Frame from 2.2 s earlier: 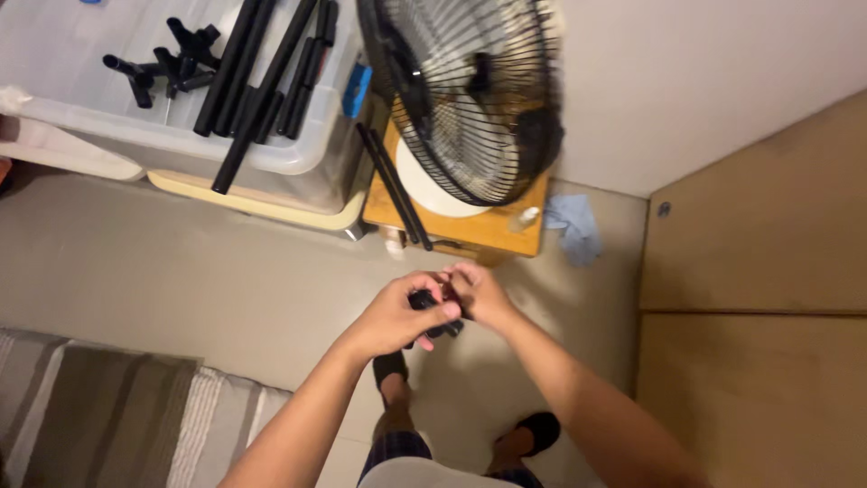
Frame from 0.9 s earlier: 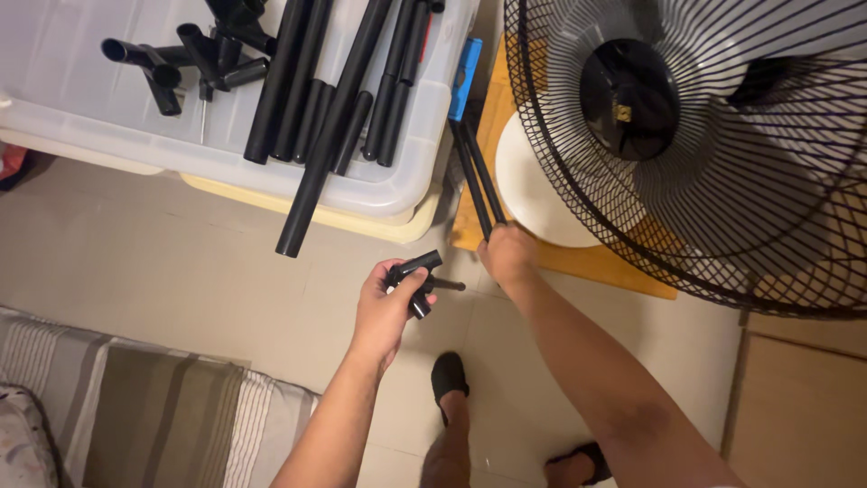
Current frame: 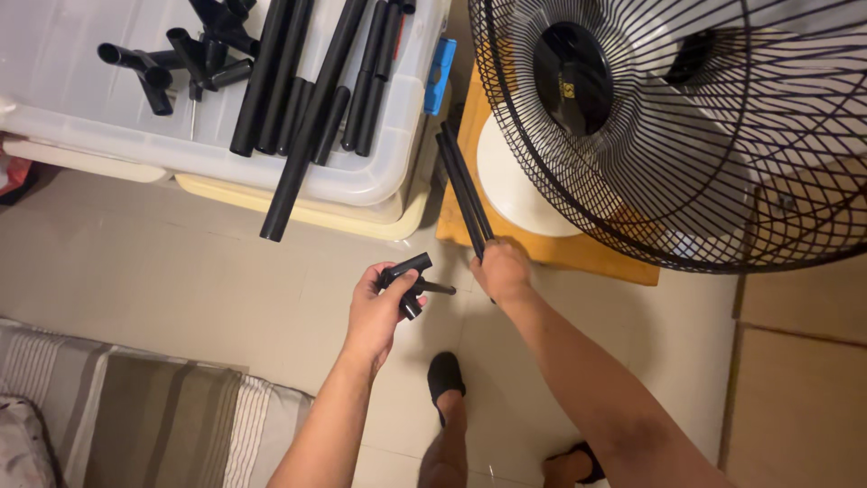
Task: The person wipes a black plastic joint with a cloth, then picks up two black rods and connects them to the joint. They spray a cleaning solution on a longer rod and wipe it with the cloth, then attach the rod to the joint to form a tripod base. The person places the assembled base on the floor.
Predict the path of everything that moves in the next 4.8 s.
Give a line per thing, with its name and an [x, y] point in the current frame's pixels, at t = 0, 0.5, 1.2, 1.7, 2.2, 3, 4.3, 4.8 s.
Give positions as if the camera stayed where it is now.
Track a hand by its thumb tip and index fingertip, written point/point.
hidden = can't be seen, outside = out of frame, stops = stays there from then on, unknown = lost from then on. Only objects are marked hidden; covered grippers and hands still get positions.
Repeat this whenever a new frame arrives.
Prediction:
black plastic joint with one leg attached: [405, 282] [407, 286] [408, 301] [404, 303] [414, 329] [644, 417] [788, 430] [791, 474]
black rod with end cap: [465, 206] [474, 233] [471, 260] [472, 266] [535, 309] outside outside outside
left hand: [411, 272]/[404, 270] [411, 278]/[407, 275] [412, 291]/[407, 290] [409, 292]/[405, 291] [417, 316]/[416, 307] [658, 387]/[659, 390] [853, 416]/[794, 425] outside/[789, 459]
right hand: [474, 260]/[489, 256] [482, 277]/[498, 274] [482, 303]/[496, 297] [484, 306]/[497, 302] [571, 368]/[573, 353] outside outside outside

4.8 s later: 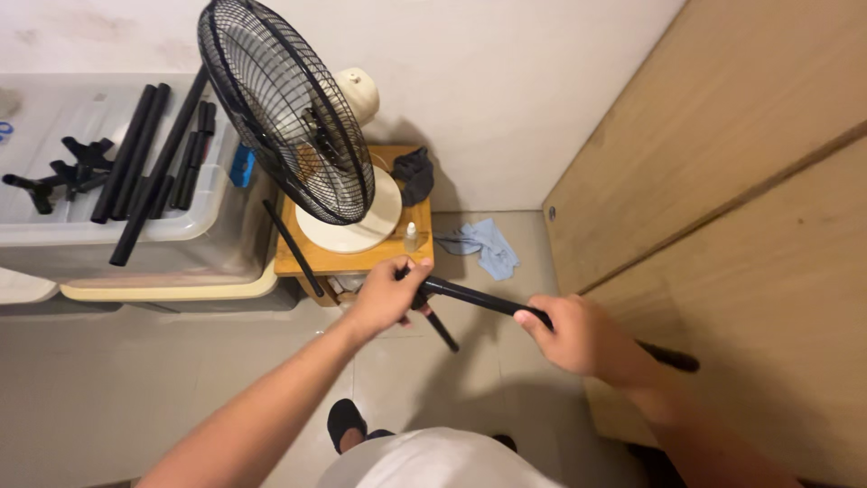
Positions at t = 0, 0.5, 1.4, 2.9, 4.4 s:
black plastic joint with one leg attached: [415, 286] [403, 292] [426, 312] [422, 301] [443, 326]
black rod with end cap: [564, 323] [555, 321] [568, 333] [586, 364] [581, 362]
left hand: [430, 260]/[422, 284] [418, 246]/[426, 274] [444, 270]/[443, 291] [433, 278]/[445, 296] [461, 316]/[456, 330]
right hand: [519, 314]/[536, 320] [510, 323]/[508, 300] [495, 301]/[512, 319] [469, 327]/[502, 331] [452, 352]/[488, 350]

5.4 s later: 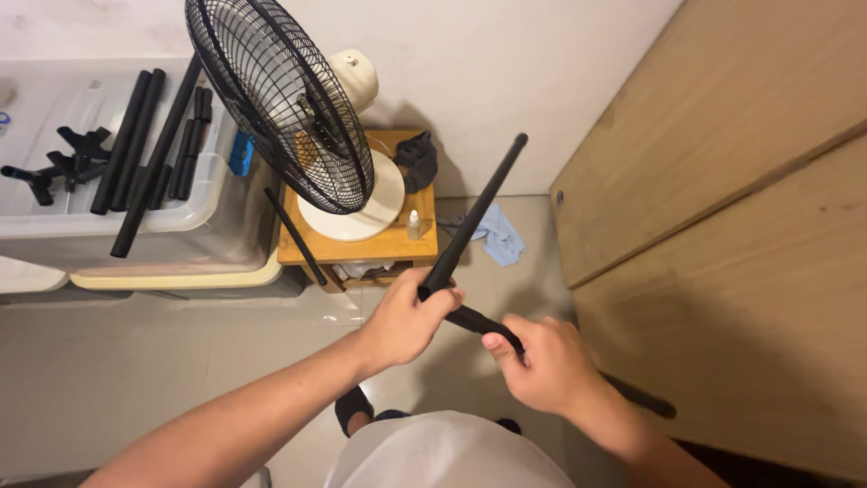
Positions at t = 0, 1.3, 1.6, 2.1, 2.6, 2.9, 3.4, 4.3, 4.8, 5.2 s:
black plastic joint with one leg attached: [433, 298] [505, 288] [490, 294] [418, 305] [332, 298] [324, 294] [320, 296] [361, 286] [425, 258] [448, 241]
black rod with end cap: [562, 362] hidden hidden [351, 381] hidden hidden hidden [320, 350] [394, 342] [417, 330]
black rod with end cap: [294, 236] [294, 236] [294, 236] [294, 236] [294, 236] [294, 236] [306, 227] [437, 278] [535, 316] [544, 313]
left hand: [457, 291]/[445, 302] [526, 326]/[501, 276] [513, 327]/[489, 265] [426, 311]/[429, 291] [339, 297]/[350, 287] [331, 293]/[345, 287] [326, 294]/[341, 290] [368, 278]/[376, 272] [430, 237]/[441, 241] [457, 218]/[468, 225]
right hand: [483, 335]/[512, 350] [520, 266]/[514, 290] [502, 264]/[494, 294] [439, 252]/[428, 268] [352, 260]/[358, 262] [330, 272]/[339, 274] [335, 283]/[335, 283] [494, 337]/[492, 332] [586, 366]/[584, 353] [597, 373]/[596, 355]

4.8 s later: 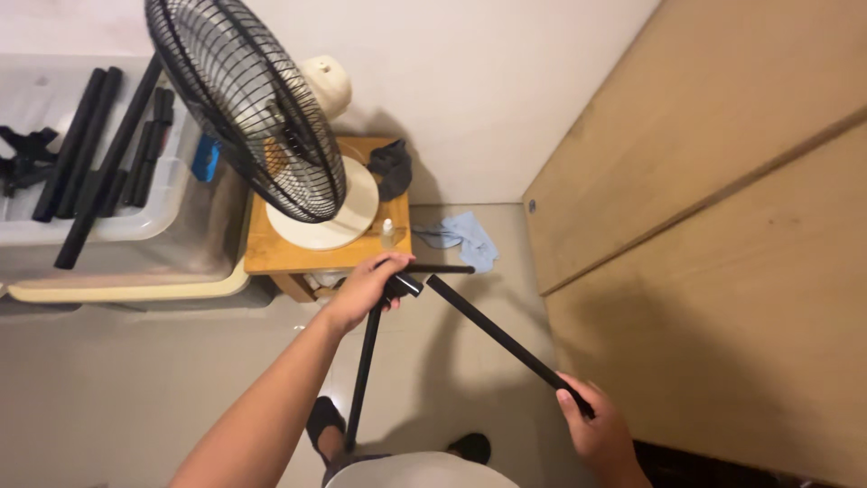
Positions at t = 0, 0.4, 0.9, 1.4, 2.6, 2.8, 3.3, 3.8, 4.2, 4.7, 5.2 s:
black plastic joint with one leg attached: [396, 282] [419, 265] [425, 235] [451, 230] [430, 285] [432, 291] [436, 283] [445, 286] [452, 310] [466, 311] [467, 318]
black rod with end cap: [363, 373] [387, 360] [377, 332] [392, 328] [443, 324] [448, 327] hidden hidden hidden hidden hidden
black rod with end cap: [509, 344] [517, 342] [530, 316] [543, 318] [612, 340] [619, 339] [576, 324] [582, 311] [575, 335] [591, 340] [600, 327]
left hand: [401, 260]/[413, 263] [428, 242]/[440, 248] [443, 221]/[445, 228] [475, 226]/[474, 231] [450, 242]/[454, 259] [450, 254]/[451, 266] [450, 245]/[448, 259] [455, 240]/[457, 259] [459, 265]/[457, 282] [471, 268]/[471, 285] [465, 275]/[469, 291]
right hand: [561, 392]/[559, 377] [572, 401]/[571, 381] [592, 387]/[603, 362] [566, 358]/[574, 334] [523, 330]/[556, 324] [520, 334]/[563, 337] [504, 310]/[526, 313] [521, 279]/[530, 309] [512, 300]/[526, 327] [519, 299]/[522, 327] [506, 296]/[520, 329]

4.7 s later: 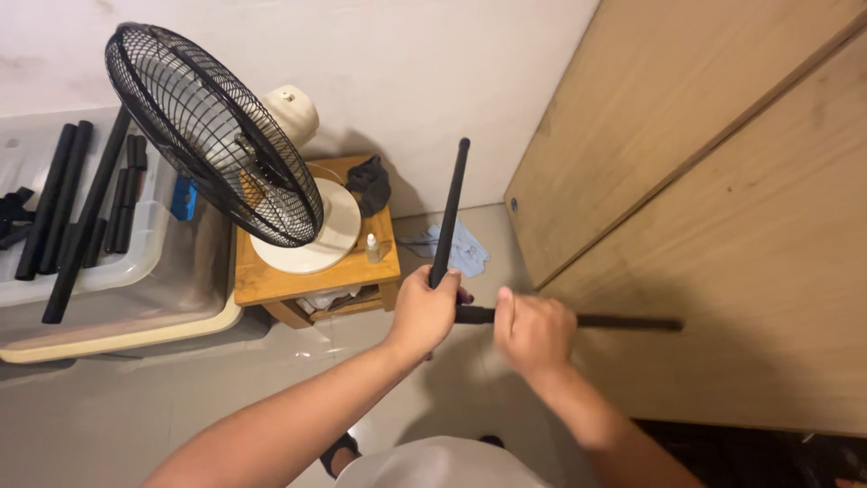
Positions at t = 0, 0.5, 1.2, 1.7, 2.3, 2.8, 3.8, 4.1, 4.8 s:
black plastic joint with one leg attached: [454, 309] [456, 316] [493, 289] [491, 281] [486, 273] [447, 271] [468, 283] [476, 282] [491, 307]
black rod with end cap: hidden hidden [443, 365] [465, 309] [458, 296] [392, 376] hidden hidden [451, 313]
black rod with end cap: [572, 320] [579, 307] [570, 314] [559, 326] [551, 333] [543, 340] [493, 309] [494, 301] [499, 315]
left hand: [453, 267]/[456, 284] [448, 274]/[454, 290] [463, 275]/[452, 298] [486, 292]/[478, 327] [481, 291]/[461, 300] [464, 263]/[463, 263] [482, 280]/[483, 262] [489, 284]/[465, 247] [442, 320]/[431, 312]
right hand: [501, 290]/[508, 318] [489, 290]/[508, 320] [493, 281]/[510, 302] [496, 277]/[503, 305] [507, 262]/[499, 290] [483, 312]/[489, 281] [476, 310]/[484, 287] [486, 301]/[490, 292] [488, 309]/[489, 309]

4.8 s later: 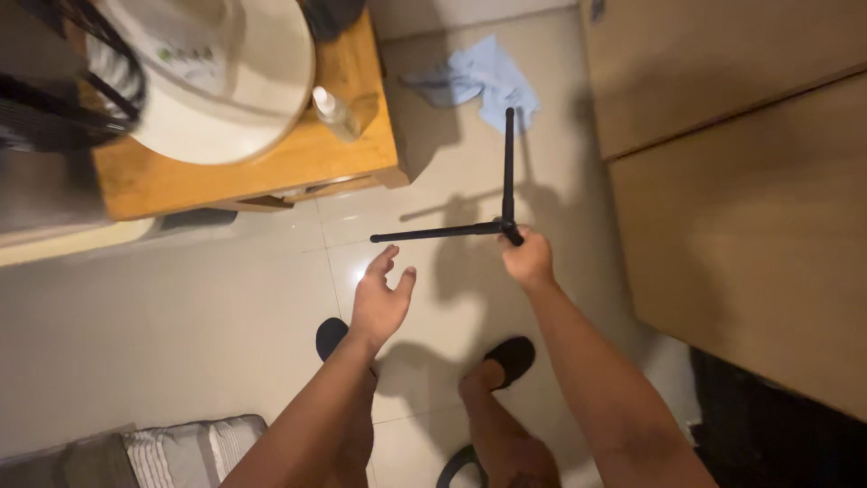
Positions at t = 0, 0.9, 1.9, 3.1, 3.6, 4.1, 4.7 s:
black plastic joint with one leg attached: [507, 226] [495, 235] [446, 403] hidden hidden hidden hidden
black rod with end cap: [435, 233] [445, 245] [436, 271] stops
black rod with end cap: [518, 240] [515, 253] outside stops
left hand: [412, 271]/[393, 248] [414, 238]/[405, 227] outside outside outside unknown
right hand: [501, 237]/[503, 234] [488, 245]/[493, 231] [687, 238]/[646, 206] unknown

